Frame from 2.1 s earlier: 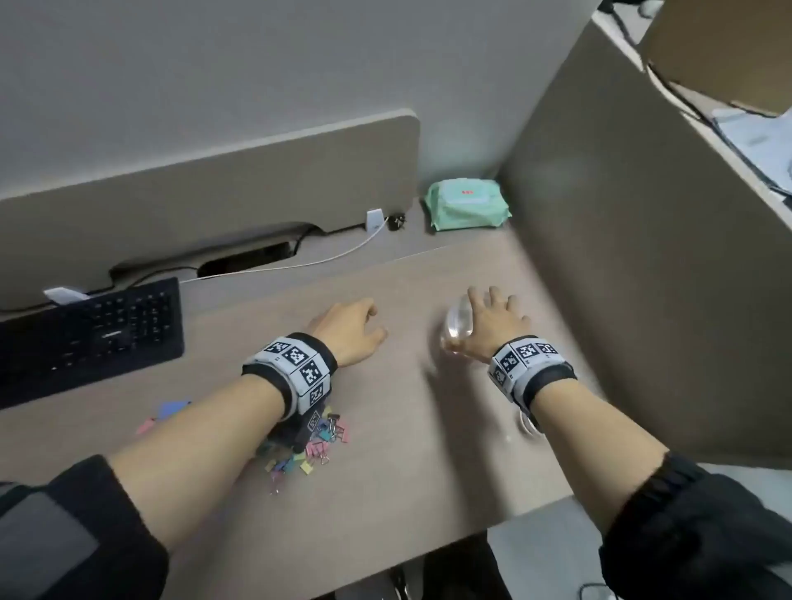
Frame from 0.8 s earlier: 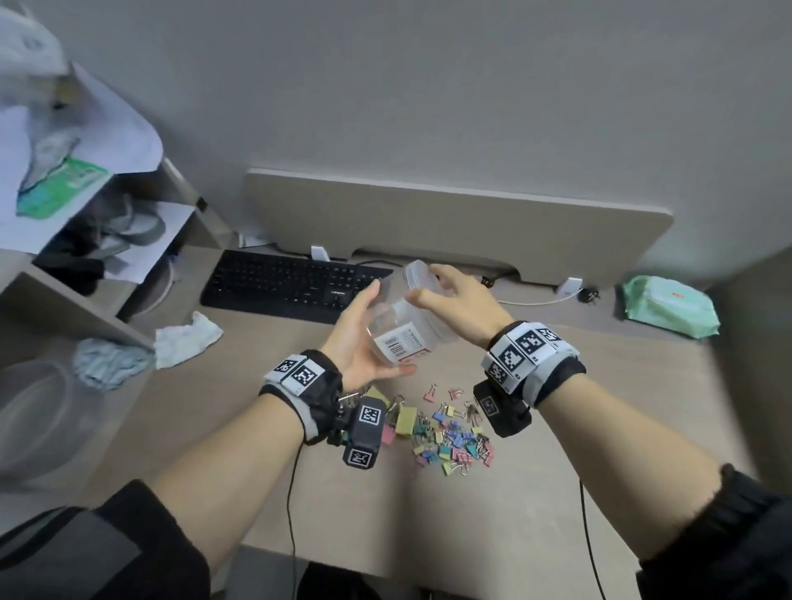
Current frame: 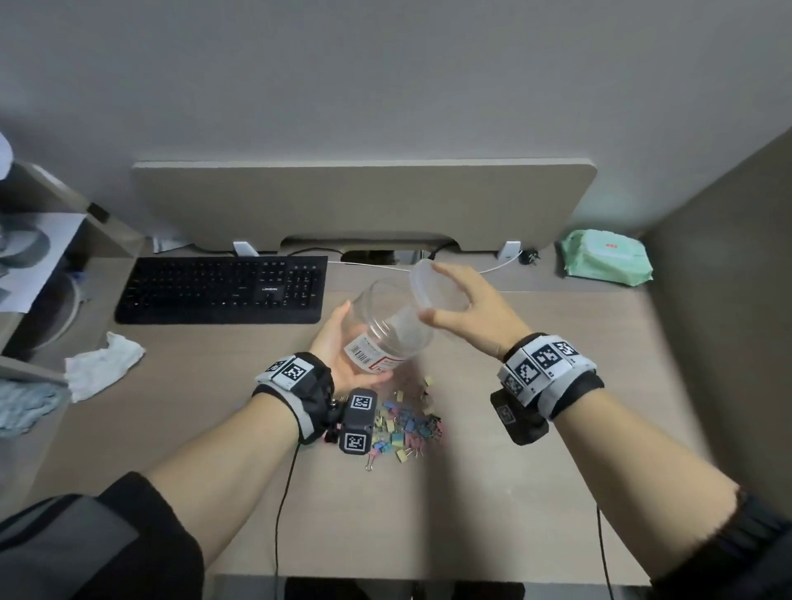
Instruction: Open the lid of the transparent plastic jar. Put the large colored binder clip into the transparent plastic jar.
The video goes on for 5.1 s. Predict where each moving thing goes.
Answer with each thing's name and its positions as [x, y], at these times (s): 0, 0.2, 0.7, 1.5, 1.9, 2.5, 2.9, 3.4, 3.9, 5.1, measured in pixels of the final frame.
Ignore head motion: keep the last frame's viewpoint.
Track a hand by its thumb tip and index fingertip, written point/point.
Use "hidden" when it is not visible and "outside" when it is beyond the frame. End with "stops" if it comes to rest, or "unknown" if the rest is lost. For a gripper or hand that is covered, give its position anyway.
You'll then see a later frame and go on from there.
large clear plastic jar: [385, 325] [382, 329] [370, 340] [197, 384] [180, 404] [184, 409] [174, 415] [173, 423] [177, 422] [194, 401]
large translucent round lid: [438, 288] [493, 332] [477, 358] [448, 355] stops
large pink binder clip: hidden hidden [270, 391] [270, 391] [267, 406] [270, 390] [272, 380] hidden hidden [169, 378]
large yellow binder clip: hidden hidden hidden [243, 428] [243, 428] [243, 428] [243, 428] hidden hidden [161, 421]
large blue binder clip: hidden hidden hidden [246, 414] [246, 414] [246, 414] [235, 392] stops
left hand: [356, 303]/[375, 328] [354, 306]/[380, 328] [344, 317]/[368, 338] [152, 373]/[202, 385] [131, 399]/[184, 404] [132, 405]/[185, 412] [122, 411]/[177, 418] [119, 420]/[173, 426] [122, 419]/[175, 425] [154, 389]/[210, 392]
right hand: [421, 313]/[431, 268] [496, 289]/[477, 305] [495, 350]/[508, 363] [281, 419]/[295, 370] [274, 415]/[253, 384] [269, 393]/[266, 371] [278, 393]/[278, 371] [253, 436]/[270, 399] [239, 416]/[259, 385] [153, 409]/[168, 368]

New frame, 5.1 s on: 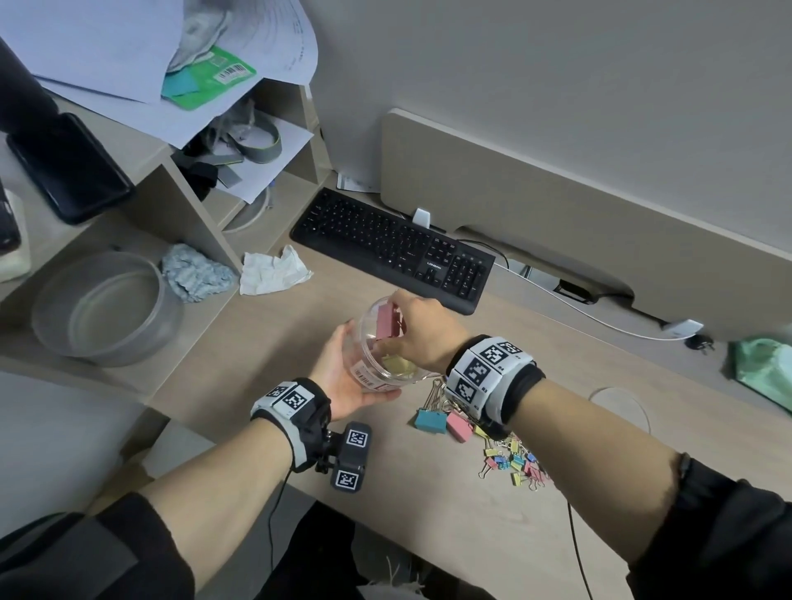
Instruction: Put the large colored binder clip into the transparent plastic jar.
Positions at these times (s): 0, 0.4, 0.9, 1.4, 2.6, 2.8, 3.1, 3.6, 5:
large clear plastic jar: [381, 348] [378, 339] [335, 339] [335, 345] [312, 351] [315, 351] [332, 341] [353, 330] [337, 335]
large pink binder clip: [386, 322] [358, 342] [316, 346] [315, 353] [291, 359] [296, 359] [316, 349] [341, 338] [323, 355]
large yellow binder clip: [396, 364] [388, 357] [342, 355] [340, 363] [319, 367] [322, 367] [341, 358] [365, 351] hidden
large blue binder clip: [391, 348] [391, 348] [391, 348] [391, 348] [390, 348] [393, 331] [390, 285] [355, 309] [332, 322]
large blue binder clip: [448, 354] [448, 354] [442, 360] hidden hidden hidden hidden hidden [355, 337]
left hand: [356, 323]/[393, 345] [339, 318]/[379, 340] [298, 323]/[331, 336] [296, 328]/[329, 341] [271, 338]/[307, 349] [276, 336]/[311, 349] [295, 325]/[327, 338] [318, 312]/[360, 323] [294, 323]/[333, 331]
right hand: [373, 346]/[390, 313] [410, 302]/[396, 299] [445, 363]/[442, 348] [461, 363]/[462, 348] [398, 360]/[393, 333] [394, 348]/[398, 321] [376, 295]/[398, 280] [347, 314]/[376, 306] [425, 330]/[439, 325]

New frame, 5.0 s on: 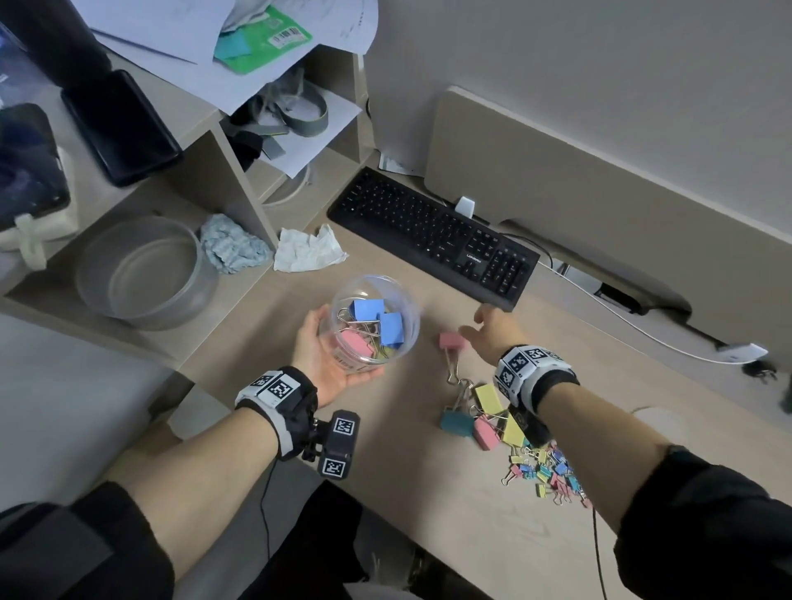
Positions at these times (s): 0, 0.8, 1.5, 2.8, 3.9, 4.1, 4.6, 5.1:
large clear plastic jar: [371, 323] [378, 332] [375, 349] [382, 325] [403, 322] [406, 321] [415, 320] [413, 328]
large pink binder clip: [355, 343] [361, 350] [359, 368] [371, 342] hidden hidden [407, 342] [401, 348]
large pink binder clip: [452, 340] [460, 354] hidden hidden [419, 288] [418, 294] [425, 298] [421, 309]
large blue binder clip: [368, 309] [377, 318] [373, 335] [383, 310] hidden hidden hidden hidden
large blue binder clip: [391, 328] [396, 339] [393, 354] [406, 328] hidden hidden [439, 328] [434, 335]
large teal binder clip: [457, 423] [457, 423] hidden [440, 300] [385, 319] [385, 317] [395, 315] [393, 323]
left hand: [328, 307]/[367, 318] [340, 312]/[372, 327] [335, 331]/[368, 341] [354, 305]/[384, 317] [372, 298]/[410, 320] [374, 297]/[413, 319] [378, 300]/[417, 319] [377, 307]/[411, 322]
right hand: [461, 327]/[476, 323] [463, 372]/[458, 348] [457, 408]/[439, 396] [438, 290]/[447, 297] [390, 300]/[424, 287] [401, 295]/[430, 290] [463, 298]/[434, 301] [497, 396]/[491, 368]

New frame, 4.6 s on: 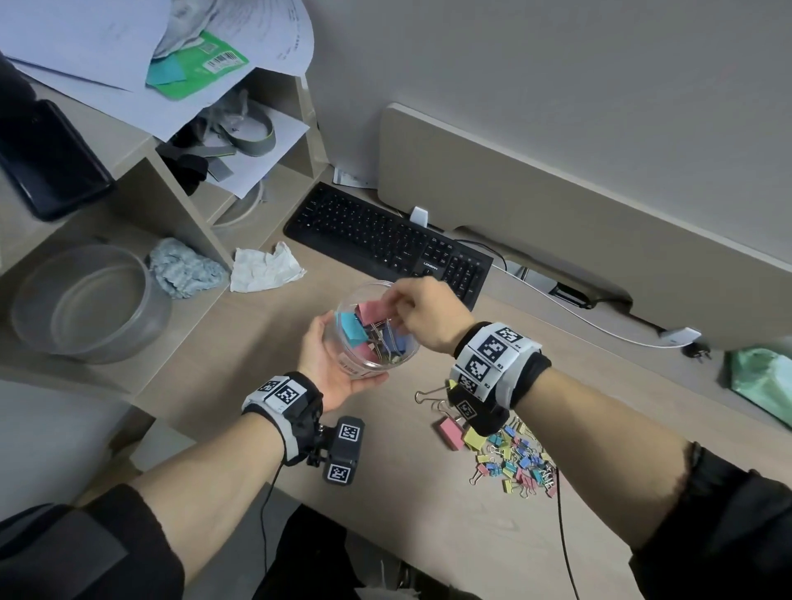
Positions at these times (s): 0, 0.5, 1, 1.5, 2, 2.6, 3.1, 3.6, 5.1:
large clear plastic jar: [371, 332] [371, 340] [378, 353] [381, 351] [390, 345] [398, 353] [355, 344] [315, 344] [376, 333]
large pink binder clip: [365, 354] [361, 360] [368, 374] [371, 372] [380, 368] hidden hidden hidden hidden
large pink binder clip: [374, 310] [376, 321] [382, 335] [387, 333] [394, 327] [411, 332] [365, 327] [323, 326] [383, 314]
large pink binder clip: [450, 433] [450, 433] [450, 433] [450, 433] [450, 433] [450, 433] [450, 433] [419, 386] hidden
large yellow binder clip: hidden [457, 389] [460, 375] [464, 359] [469, 339] [417, 375] [370, 361] [328, 356] [393, 354]
large yellow binder clip: [475, 437] [475, 437] [466, 418] [457, 401] hidden hidden hidden [381, 337] [403, 319]
large blue binder clip: [395, 338] [392, 344] [397, 360] [401, 356] [410, 351] [394, 346] [381, 343] [339, 341] hidden
large teal binder clip: [351, 328] [352, 336] [359, 350] [364, 347] [371, 341] [388, 348] [336, 341] [296, 346] [362, 333]
left hand: [332, 315]/[373, 330] [333, 321]/[369, 334] [341, 336]/[374, 345] [347, 331]/[377, 343] [353, 326]/[384, 338] [370, 330]/[404, 347] [320, 327]/[348, 334] [280, 332]/[311, 338] [341, 316]/[382, 329]
right hand: [412, 308]/[385, 313] [457, 398]/[451, 372] [443, 413]/[450, 385] [478, 371]/[474, 357] [477, 324]/[472, 320] [434, 356]/[419, 354] [447, 403]/[443, 376] [420, 399]/[421, 383] [401, 336]/[403, 291]

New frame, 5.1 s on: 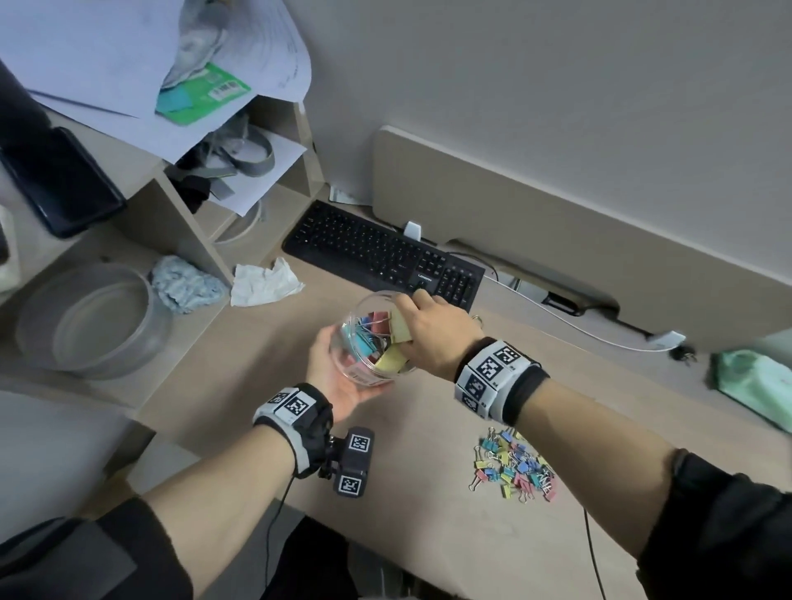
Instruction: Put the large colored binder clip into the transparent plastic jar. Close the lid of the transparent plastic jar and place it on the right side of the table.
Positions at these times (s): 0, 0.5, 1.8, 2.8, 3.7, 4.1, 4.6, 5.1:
large clear plastic jar: [374, 341] [376, 346] [471, 355] [525, 384] [523, 380] [532, 403] [552, 387] [577, 400]
large translucent round lid: [603, 425] [603, 425] [603, 425] [623, 409] [567, 371] [571, 400] [593, 384] [619, 398]
large pink binder clip: [380, 323] hidden [483, 339] [538, 368] hidden hidden hidden hidden
large pink binder clip: hidden [387, 312] [460, 337] [517, 366] [524, 353] [541, 376] [558, 364] hidden
large yellow binder clip: [391, 360] [393, 364] [469, 376] [528, 404] hidden hidden hidden hidden
large yellow binder clip: [400, 327] hidden [499, 358] [557, 387] hidden hidden hidden hidden
large teal binder clip: [360, 341] [362, 340] [453, 362] [512, 390] hidden hidden hidden hidden
left hand: [340, 326]/[379, 338] [341, 328]/[382, 342] [440, 330]/[465, 354] [503, 360]/[520, 382] [517, 345]/[539, 379] [523, 358]/[531, 408] [537, 352]/[551, 383] [573, 363]/[577, 394]
right hand: [398, 343]/[399, 300] [370, 339]/[383, 286] [570, 363]/[574, 352] [597, 411]/[613, 379] [551, 409]/[579, 337] [567, 451]/[574, 353] [573, 432]/[598, 343] [600, 428]/[624, 350]

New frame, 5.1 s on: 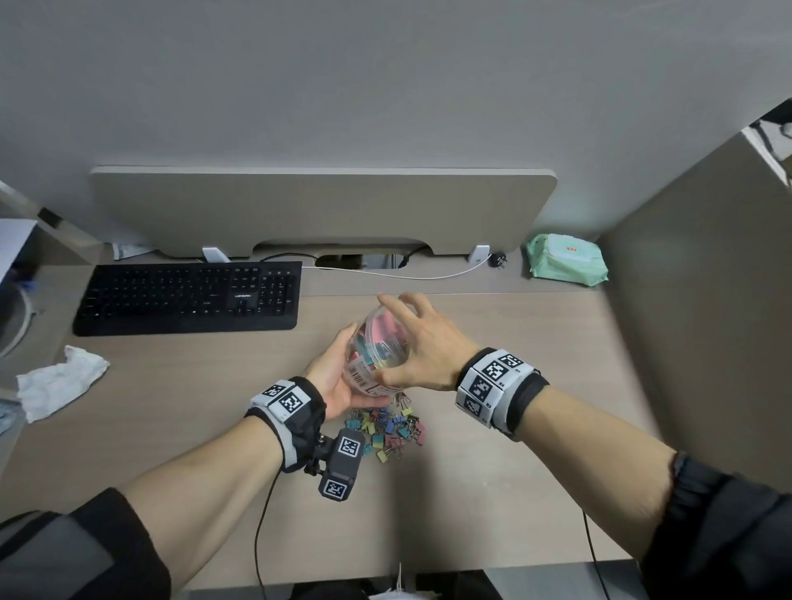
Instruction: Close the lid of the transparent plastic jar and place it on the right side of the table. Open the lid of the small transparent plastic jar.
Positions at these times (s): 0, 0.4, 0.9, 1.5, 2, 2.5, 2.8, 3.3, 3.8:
large clear plastic jar: [377, 354] [415, 359] [516, 372] [597, 377] [609, 383] stops
large translucent round lid: [387, 340] [432, 346] [544, 360] [612, 370] [621, 377] stops
small clear plastic jar: hidden hidden hidden [611, 473] [611, 473] [531, 420] [478, 385] [442, 377] [426, 388]
small translucent round lid: hidden hidden hidden [618, 473] [618, 473] [544, 419] [495, 383] [460, 370] [522, 428]
left hand: [360, 323]/[386, 345] [402, 324]/[424, 347] [513, 340]/[524, 364] [511, 340]/[514, 349] [511, 356]/[511, 365] [479, 378]/[477, 387] [463, 364]/[464, 374] [430, 352]/[446, 379] [419, 366]/[431, 392]
right hand: [378, 375]/[382, 295] [418, 377]/[427, 303] [532, 381]/[548, 322] [590, 387]/[615, 349] [604, 418]/[638, 409] [563, 434]/[578, 422] [481, 364]/[496, 362] [449, 374]/[453, 343] [515, 421]/[533, 422]

